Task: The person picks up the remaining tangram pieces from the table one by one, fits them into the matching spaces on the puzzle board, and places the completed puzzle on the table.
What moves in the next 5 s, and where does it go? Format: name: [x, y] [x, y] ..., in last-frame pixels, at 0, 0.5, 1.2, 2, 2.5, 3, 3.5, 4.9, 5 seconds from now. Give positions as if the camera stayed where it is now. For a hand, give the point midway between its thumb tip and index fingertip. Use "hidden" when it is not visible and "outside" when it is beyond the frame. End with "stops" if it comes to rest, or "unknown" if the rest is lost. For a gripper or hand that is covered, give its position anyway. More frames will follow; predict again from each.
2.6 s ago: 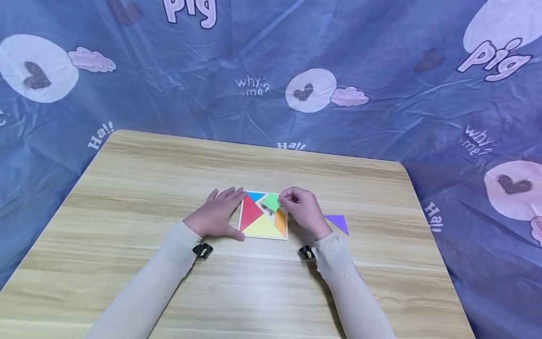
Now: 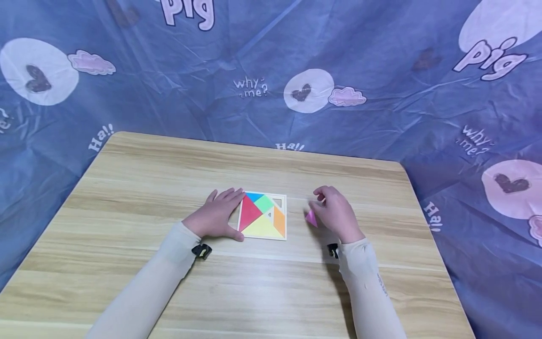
small pink triangle tangram piece: [312, 218] [312, 218] [312, 218] [312, 215] [313, 214] [315, 210] [310, 208] [306, 206] [305, 205]
right hand: [318, 199] [319, 205] [320, 212] [317, 222] [319, 222] [321, 213] [322, 211] [315, 210] [315, 209]

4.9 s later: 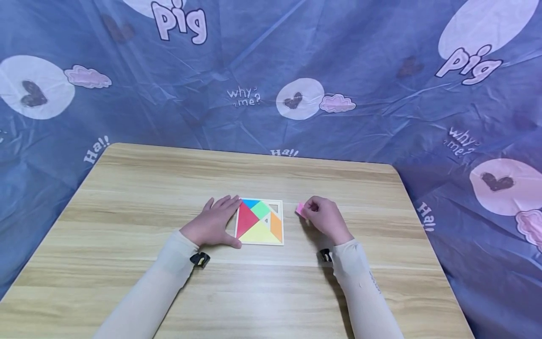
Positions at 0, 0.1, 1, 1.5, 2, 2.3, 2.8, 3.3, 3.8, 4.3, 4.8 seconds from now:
small pink triangle tangram piece: [301, 209] [300, 208] [288, 207] [275, 210] [267, 217] stops
right hand: [310, 212] [310, 211] [298, 210] [284, 214] [278, 220] [277, 222] [277, 222] [279, 213] [296, 204] [305, 204] [311, 205]

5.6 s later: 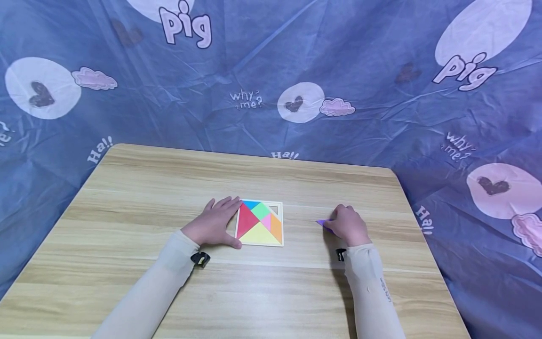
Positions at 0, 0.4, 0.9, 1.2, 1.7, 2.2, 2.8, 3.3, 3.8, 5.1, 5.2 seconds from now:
purple triangle tangram piece: [327, 224] [327, 223] [326, 222] [326, 221] [323, 219] [323, 218] [320, 218] [320, 217] [318, 210] [298, 210] [296, 209]
right hand: [336, 222] [334, 224] [333, 226] [333, 224] [329, 220] [329, 220] [326, 217] [324, 219] [323, 206] [308, 205] [307, 205]

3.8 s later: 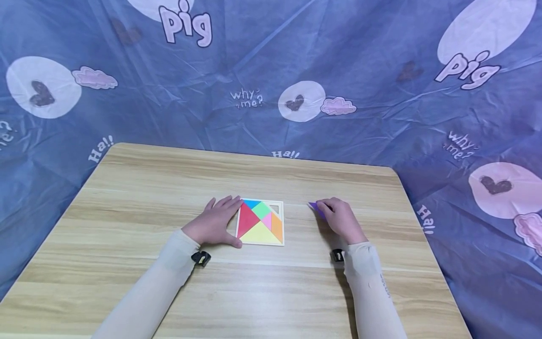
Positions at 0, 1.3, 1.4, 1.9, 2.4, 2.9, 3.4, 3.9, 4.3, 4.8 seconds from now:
purple triangle tangram piece: [319, 209] [298, 209] [297, 209] [292, 208] [281, 203] [276, 205] stops
right hand: [324, 205] [309, 205] [308, 205] [303, 204] [291, 200] [282, 200] [283, 202] [282, 202] [282, 207] [283, 210]

